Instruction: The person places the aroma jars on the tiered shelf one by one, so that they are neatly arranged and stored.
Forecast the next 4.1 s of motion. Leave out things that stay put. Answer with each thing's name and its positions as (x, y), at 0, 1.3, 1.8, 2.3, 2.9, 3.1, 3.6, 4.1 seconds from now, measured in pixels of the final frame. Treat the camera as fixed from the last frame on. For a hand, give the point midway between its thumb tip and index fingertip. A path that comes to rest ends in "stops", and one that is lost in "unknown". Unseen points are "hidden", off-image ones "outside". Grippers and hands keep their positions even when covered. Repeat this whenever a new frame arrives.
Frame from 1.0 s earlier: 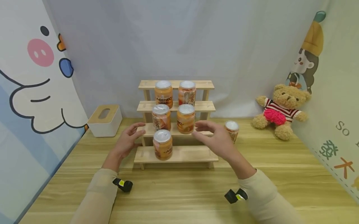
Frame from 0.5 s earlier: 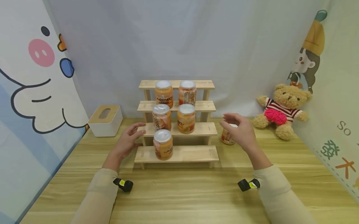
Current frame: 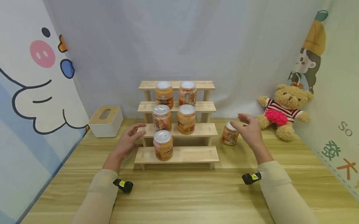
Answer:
orange aroma jar with silver lid: (231, 134) (231, 134) (234, 128) (235, 123) (217, 129) (205, 138) (191, 145) (189, 146)
right hand: (229, 118) (224, 125) (227, 121) (228, 116) (211, 123) (199, 131) (186, 139) (183, 140)

